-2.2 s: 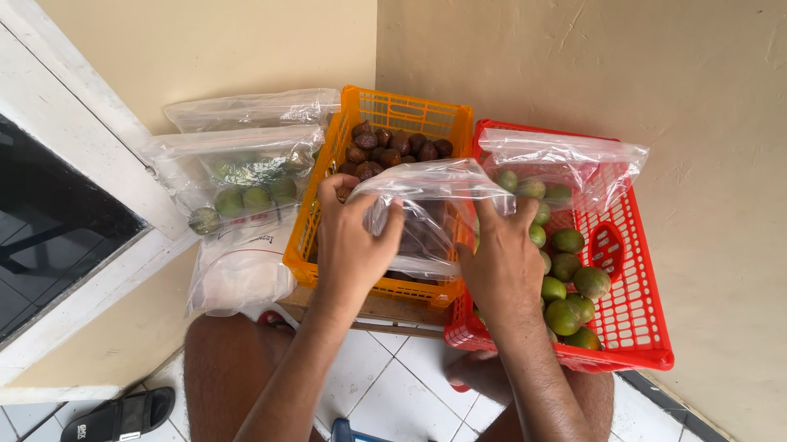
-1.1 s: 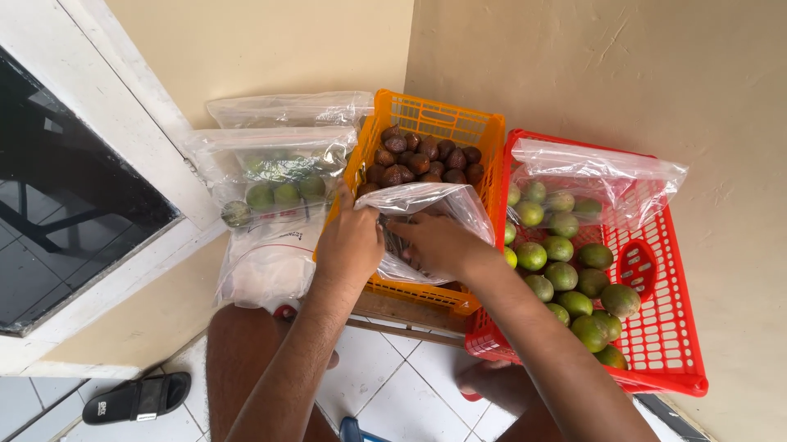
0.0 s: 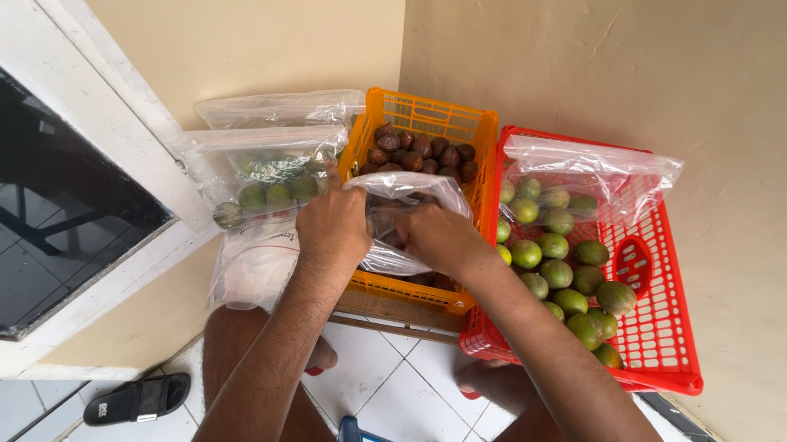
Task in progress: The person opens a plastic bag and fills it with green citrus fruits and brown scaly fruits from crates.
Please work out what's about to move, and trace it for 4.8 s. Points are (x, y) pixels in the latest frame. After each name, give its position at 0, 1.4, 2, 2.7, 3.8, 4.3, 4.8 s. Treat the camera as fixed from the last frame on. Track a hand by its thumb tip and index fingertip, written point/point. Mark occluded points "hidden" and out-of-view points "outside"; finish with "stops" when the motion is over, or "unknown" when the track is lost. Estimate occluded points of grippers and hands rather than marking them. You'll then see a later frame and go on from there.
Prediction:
clear plastic zip bag: (403, 221) (421, 231) (418, 231) (416, 232) (416, 214) (405, 211) (403, 211)
green citrus fruit: (616, 297) (606, 315) (609, 245) (570, 247) (402, 202) (383, 210) (381, 204)
left hand: (357, 231)/(359, 203) (379, 232)/(384, 195) (380, 233)/(384, 225) (375, 234)/(384, 213) (357, 221)/(387, 198) (367, 222)/(378, 169) (366, 223)/(374, 166)
right hand: (412, 248)/(407, 245) (621, 302)/(610, 289) (599, 257)/(582, 226) (565, 266)/(569, 225) (409, 223)/(403, 194) (388, 228)/(387, 199) (391, 222)/(391, 204)

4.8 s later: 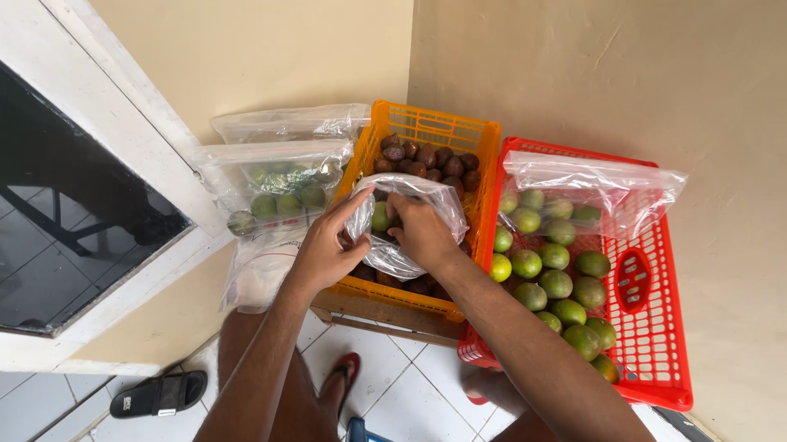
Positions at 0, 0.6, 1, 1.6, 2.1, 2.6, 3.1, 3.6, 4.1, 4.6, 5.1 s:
green citrus fruit: (604, 368) (604, 368) (604, 368) (604, 368) (604, 368) (604, 368) (604, 368) (593, 364) (537, 276) (477, 262) (418, 247)
right hand: (392, 234)/(392, 217) (385, 232)/(375, 201) (389, 234)/(377, 205) (420, 227)/(408, 209) (585, 308)/(582, 297) (625, 333)/(584, 304) (603, 362)/(612, 340) (608, 380)/(596, 325) (543, 299)/(532, 257) (428, 275)/(422, 260) (422, 262)/(407, 232)

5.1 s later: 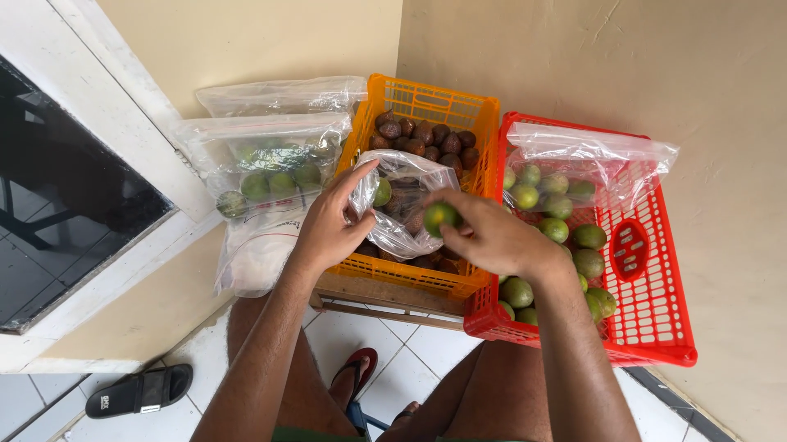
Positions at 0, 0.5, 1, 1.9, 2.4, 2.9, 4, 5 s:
green citrus fruit: (440, 219) (383, 211) (387, 216) (382, 213) (390, 219) (390, 213) stops
green citrus fruit: (590, 307) (590, 307) (590, 307) (590, 307) (590, 307) (587, 315) (557, 239) (401, 183)
left hand: (369, 212)/(375, 157) (363, 221)/(380, 161) (360, 233)/(378, 164) (371, 211)/(376, 162) stops
right hand: (442, 234)/(423, 205) (389, 230)/(373, 189) (390, 231)/(380, 201) (385, 230)/(385, 203) (400, 214)/(398, 193) (600, 311)/(585, 317) (540, 248)/(532, 215) (406, 201)/(397, 170)

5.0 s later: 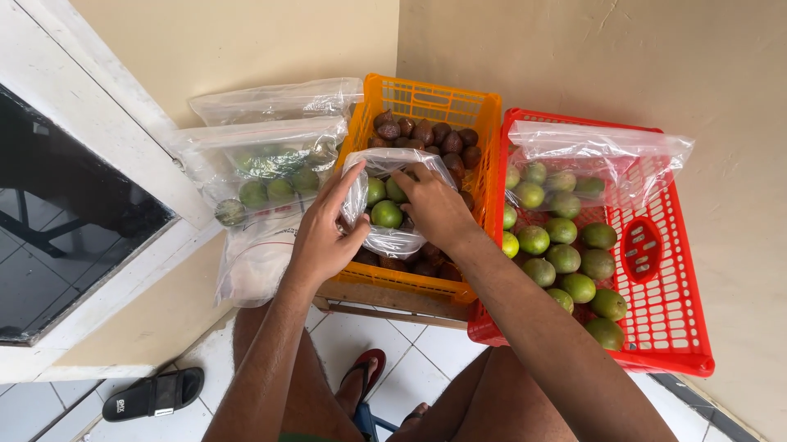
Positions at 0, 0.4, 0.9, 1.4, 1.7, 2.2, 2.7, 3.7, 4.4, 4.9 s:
clear plastic zip bag: (397, 200) (394, 200) (395, 201) (395, 200) (394, 201) (394, 200) (388, 190) (391, 189) (425, 183) (446, 191)
green citrus fruit: (374, 190) (374, 190) (374, 190) (374, 190) (374, 190) (374, 190) (372, 194) (376, 195) (407, 206) (433, 224)
green citrus fruit: (397, 188) (400, 186) (403, 179) (403, 179) (403, 179) (403, 179) (401, 174) (396, 182) (433, 209) hidden
left hand: (365, 218)/(365, 156) (363, 217)/(361, 154) (365, 219)/(364, 153) (362, 223)/(366, 155) (365, 225)/(370, 156) (360, 225)/(364, 163) (359, 222)/(349, 146) (359, 229)/(346, 148) (381, 226)/(365, 134) (394, 230)/(394, 142)
right hand: (404, 205)/(394, 174) (404, 202)/(397, 174) (392, 226)/(392, 202) (382, 229)/(369, 192) (374, 228)/(364, 199) (374, 232)/(359, 217) (384, 214)/(370, 179) (399, 197)/(392, 169) (435, 230)/(429, 168) (459, 253)/(436, 217)

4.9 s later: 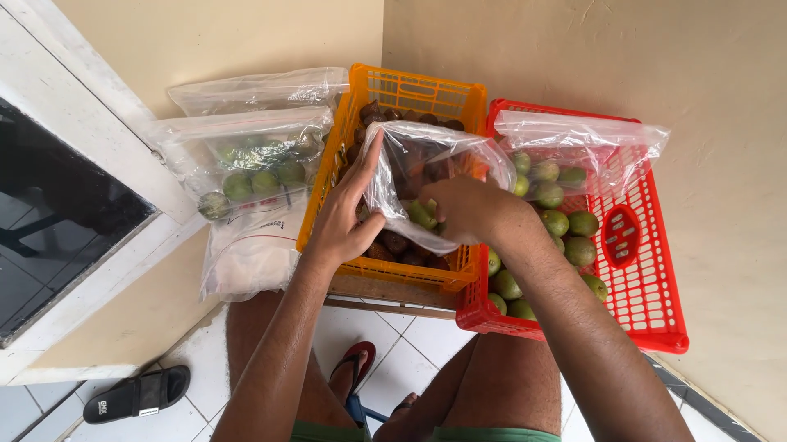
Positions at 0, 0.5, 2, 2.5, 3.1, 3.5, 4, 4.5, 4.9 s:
clear plastic zip bag: (433, 182) (419, 194) (423, 208) (422, 208) (429, 211) (427, 211) (431, 210) (431, 208) (426, 205)
green citrus fruit: (421, 214) hidden (439, 243) (439, 244) (430, 243) (418, 241) (421, 235) (431, 234) (441, 235)
green citrus fruit: (494, 206) (494, 206) (494, 206) (494, 206) (523, 188) (425, 206) (431, 221) (439, 219) (441, 220)
left hand: (382, 221)/(381, 132) (362, 224)/(377, 145) (365, 203)/(357, 167) (366, 203)/(358, 164) (372, 216)/(361, 178) (367, 220)/(362, 189) (369, 217)/(377, 185) (366, 212)/(384, 224) (363, 209)/(387, 207)
right hand: (446, 243)/(423, 208) (432, 240)/(412, 226) (532, 260)/(526, 249) (534, 224)/(530, 208) (517, 206)/(516, 165) (424, 221)/(415, 188) (438, 239)/(435, 206) (553, 183)/(547, 164) (571, 253)/(565, 240)

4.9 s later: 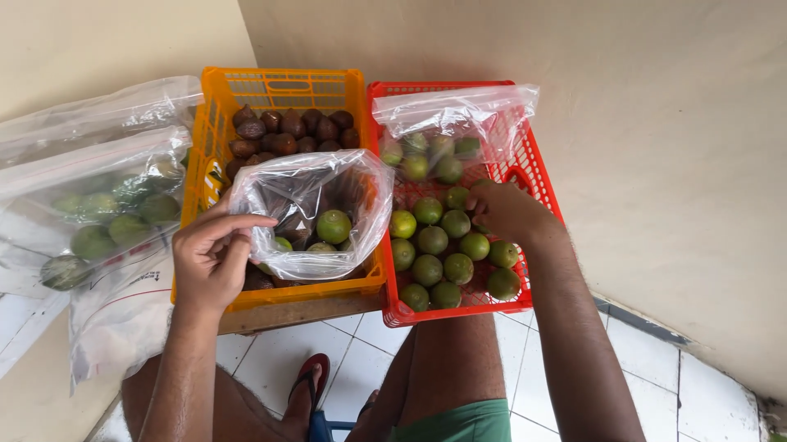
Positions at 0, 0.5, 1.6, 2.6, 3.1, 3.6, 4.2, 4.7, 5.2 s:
clear plastic zip bag: (312, 214) (311, 213) (310, 213) (311, 220) (295, 222) (293, 222) (296, 223) (296, 237) (267, 249)
green citrus fruit: (321, 249) (323, 250) (322, 250) (307, 257) (304, 256) hidden hidden hidden hidden
green citrus fruit: (283, 244) (283, 244) (280, 246) (265, 269) (261, 261) (247, 282) (249, 278) (233, 291) hidden
green citrus fruit: (333, 226) (335, 225) (333, 227) (320, 233) hidden hidden (314, 240) (312, 249) (296, 259)
green citrus fruit: (457, 268) (457, 268) hidden (473, 207) (297, 212) (287, 240) (278, 243) (276, 258) (260, 267)
left hand: (241, 236)/(267, 227) (241, 236)/(264, 226) (239, 236)/(264, 226) (240, 248)/(261, 224) (233, 248)/(256, 227) (234, 248)/(254, 229) (236, 231)/(223, 221) (212, 230)/(211, 192) (175, 243)/(172, 211)
right hand: (477, 222)/(470, 210) (471, 225)/(475, 218) (461, 259)/(466, 236) (460, 190)/(443, 198) (295, 239)/(282, 186) (297, 250)/(276, 234) (351, 204)/(368, 173) (367, 201)/(370, 188) (350, 239)/(337, 175)

